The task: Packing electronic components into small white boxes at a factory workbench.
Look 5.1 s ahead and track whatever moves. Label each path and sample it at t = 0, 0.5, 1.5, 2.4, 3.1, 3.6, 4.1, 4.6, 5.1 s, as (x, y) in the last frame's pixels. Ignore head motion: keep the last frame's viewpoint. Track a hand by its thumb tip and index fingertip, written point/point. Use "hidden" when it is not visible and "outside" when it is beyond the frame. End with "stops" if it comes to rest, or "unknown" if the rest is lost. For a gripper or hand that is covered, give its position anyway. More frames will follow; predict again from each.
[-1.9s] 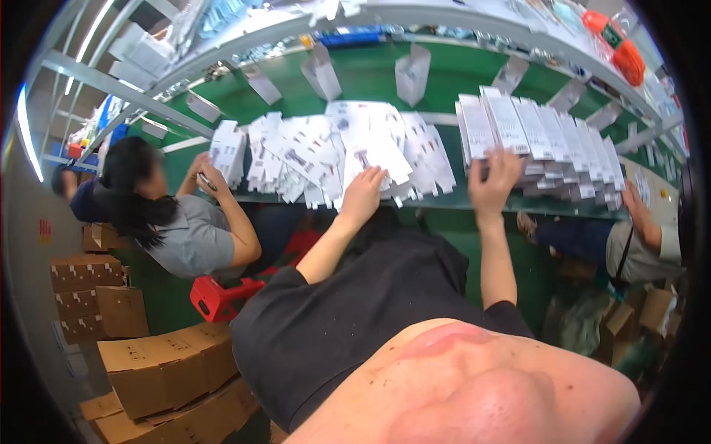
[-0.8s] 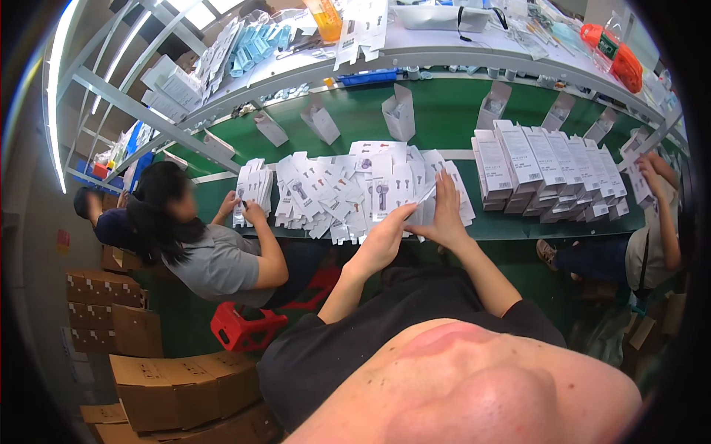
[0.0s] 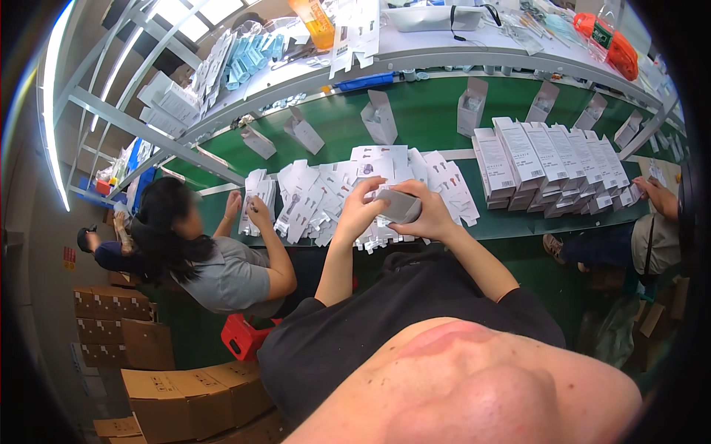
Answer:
small white printed box: (398, 206) (413, 219) (426, 218) (461, 179) (481, 174) (504, 176) (513, 174) stops
small white printed box: hidden hidden hidden (394, 201) (394, 201) (389, 207) (378, 196) (413, 213) (414, 213)
left hand: (390, 208)/(388, 183) (397, 208)/(390, 174) (413, 221)/(418, 200) (400, 237)/(395, 211) (387, 243)/(392, 220) (385, 248)/(390, 225) (380, 231)/(380, 215) (404, 230)/(403, 203) (416, 238)/(406, 199)
right hand: (395, 233)/(400, 178) (420, 200)/(418, 177) (435, 213)/(424, 187) (457, 212)/(461, 192) (479, 197)/(483, 180) (503, 202)/(507, 185) (513, 200)/(518, 184) (424, 231)/(423, 189) (427, 240)/(431, 200)

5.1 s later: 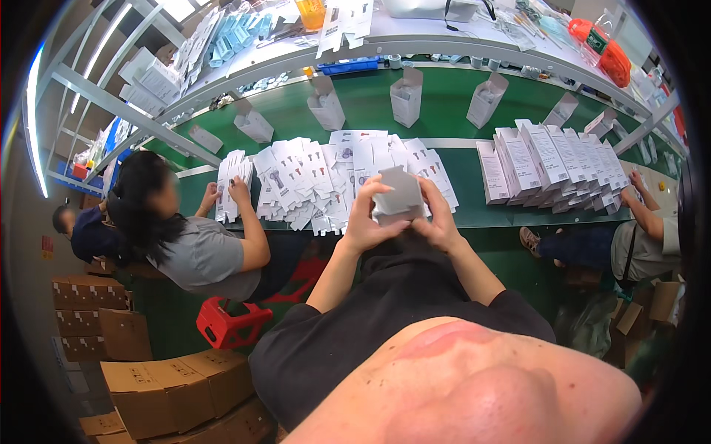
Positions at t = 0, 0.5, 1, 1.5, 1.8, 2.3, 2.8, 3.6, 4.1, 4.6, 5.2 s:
small white printed box: (398, 196) (413, 204) (429, 203) (457, 170) (473, 168) stops
small white printed box: hidden hidden hidden (376, 184) (376, 184) (366, 171) (397, 203) (427, 177) (437, 187) (438, 202) (462, 168)
left hand: (397, 223)/(388, 183) (406, 205)/(406, 182) (423, 219)/(427, 194) (388, 219)/(378, 186) (372, 234)/(369, 200) (364, 210)/(364, 196) (388, 204)/(389, 185) (409, 183)/(412, 147) (427, 191)/(436, 182) (434, 225)/(431, 184) (406, 210)/(402, 183)
right hand: (408, 225)/(413, 185) (421, 202)/(414, 182) (437, 209)/(429, 186) (455, 198)/(462, 183) (468, 196)/(481, 182) (462, 194)/(482, 180) (391, 231)/(397, 175) (432, 175)/(428, 155) (448, 189)/(442, 163) (445, 207)/(442, 180) (460, 199)/(467, 182)

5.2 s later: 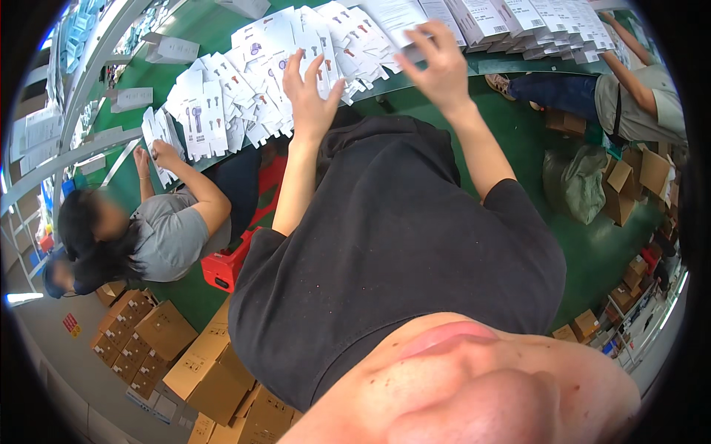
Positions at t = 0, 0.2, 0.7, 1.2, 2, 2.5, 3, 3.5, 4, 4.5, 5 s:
small white printed box: (398, 20) (444, 17) (443, 8) stops
small white printed box: hidden (299, 64) (304, 69) (293, 64) (330, 106) (331, 79) (342, 78) (337, 68) (414, 17) stops
small white printed box: hidden hidden hidden hidden hidden hidden hidden hidden (305, 63) (312, 71) (321, 98)
left hand: (341, 86)/(324, 58) (326, 98)/(310, 71) (308, 118)/(303, 90) (295, 101)/(290, 83) (325, 115)/(318, 96) (340, 104)/(313, 57) (335, 76)/(330, 46) (353, 99)/(322, 48) (309, 116)/(303, 80) (314, 112)/(303, 96) (307, 111)/(290, 84)
right hand: (406, 57)/(409, 35) (435, 46)/(440, 31) (395, 56)/(386, 42) (354, 94)/(340, 90) (345, 134)/(321, 71) (353, 86)/(339, 46) (352, 71)/(336, 46) (348, 66)/(337, 39) (414, 46)/(423, 34) (361, 107)/(353, 80) (331, 131)/(315, 62)

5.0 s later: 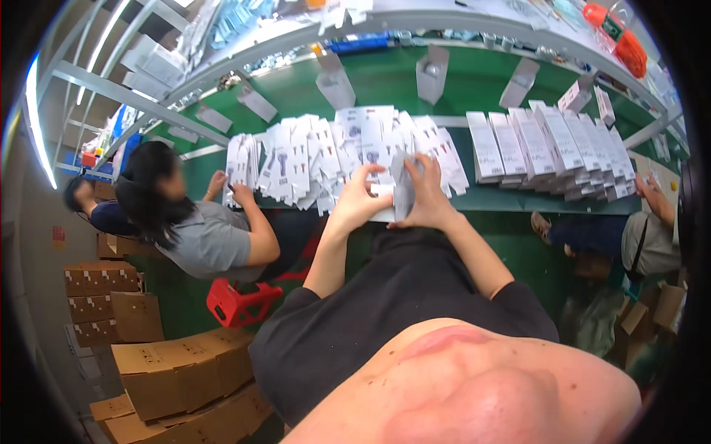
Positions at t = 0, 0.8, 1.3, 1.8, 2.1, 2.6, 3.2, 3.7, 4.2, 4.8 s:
small white printed box: (398, 191) (391, 176) (411, 163) (415, 173) (414, 175) (417, 176) (435, 180) (513, 140) stops
small white printed box: hidden hidden hidden hidden hidden hidden hidden (399, 166) (429, 166) (400, 179)
left hand: (386, 196)/(379, 170) (376, 182)/(371, 158) (408, 181)/(402, 140) (409, 171)/(411, 143) (410, 177)/(416, 150) (411, 180)/(417, 163) (416, 203)/(426, 170) (390, 203)/(404, 183) (395, 195)/(407, 165) (396, 185)/(388, 160)
right hand: (393, 222)/(404, 160) (392, 209)/(398, 151) (417, 169)/(419, 141) (430, 168)/(423, 145) (425, 171)/(418, 151) (427, 175)/(420, 152) (436, 202)/(443, 178) (486, 176)/(494, 165) (418, 187)/(436, 143) (401, 206)/(404, 152)

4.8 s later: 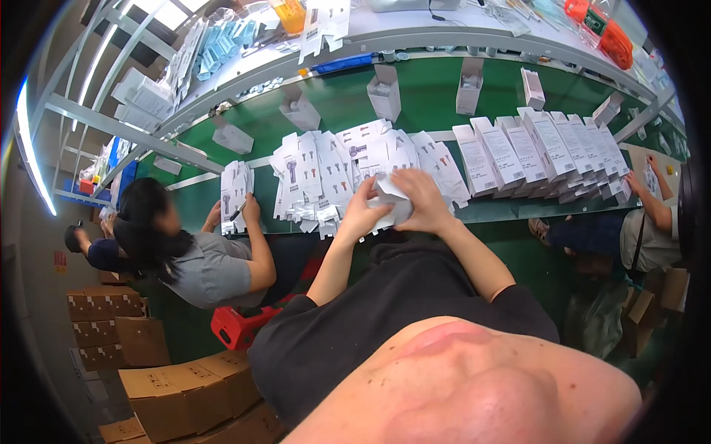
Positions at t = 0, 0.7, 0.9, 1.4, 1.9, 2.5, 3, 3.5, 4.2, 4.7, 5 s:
small white printed box: (390, 202) (406, 191) (407, 197) (420, 197) (478, 149) stops
small white printed box: hidden hidden hidden hidden (390, 177) (386, 183) (383, 189) (378, 199) (393, 187) (408, 192) (413, 193)
left hand: (386, 208)/(378, 183) (401, 195)/(397, 168) (402, 201)/(405, 181) (409, 215)/(412, 191) (395, 222)/(389, 185) unknown
right hand: (393, 228)/(392, 176) (418, 191)/(409, 173) (417, 194)/(411, 177) (421, 205)/(418, 179) (475, 175)/(479, 159) (430, 204)/(431, 198) (429, 219)/(429, 213) (375, 224)/(376, 167) (400, 189)/(398, 163) (418, 188)/(411, 164) (420, 197)/(411, 170)

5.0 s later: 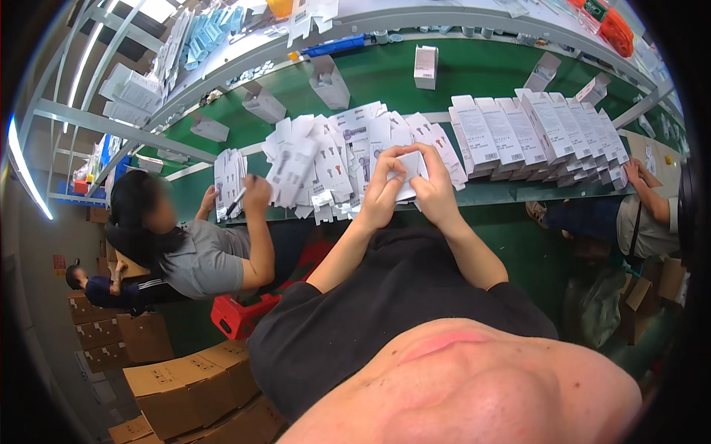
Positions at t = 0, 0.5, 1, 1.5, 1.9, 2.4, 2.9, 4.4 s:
small white printed box: (409, 174) (445, 130) (524, 124) stops
small white printed box: hidden (397, 161) (397, 168) (397, 157) (385, 182) (394, 192) (400, 178) (428, 156)
left hand: (402, 182)/(409, 161) (396, 176)/(383, 147) (382, 208)/(392, 191) (381, 187)/(387, 165) (373, 196)/(376, 175) (376, 207)/(366, 154) (398, 174)/(395, 144) (422, 197)/(414, 159)
right hand: (416, 178)/(407, 151) (455, 169)/(457, 143) (482, 179)/(479, 169) (411, 188)/(436, 147) (380, 216)/(396, 152) (397, 208)/(400, 161) (405, 178)/(399, 151) (438, 194)/(442, 168)

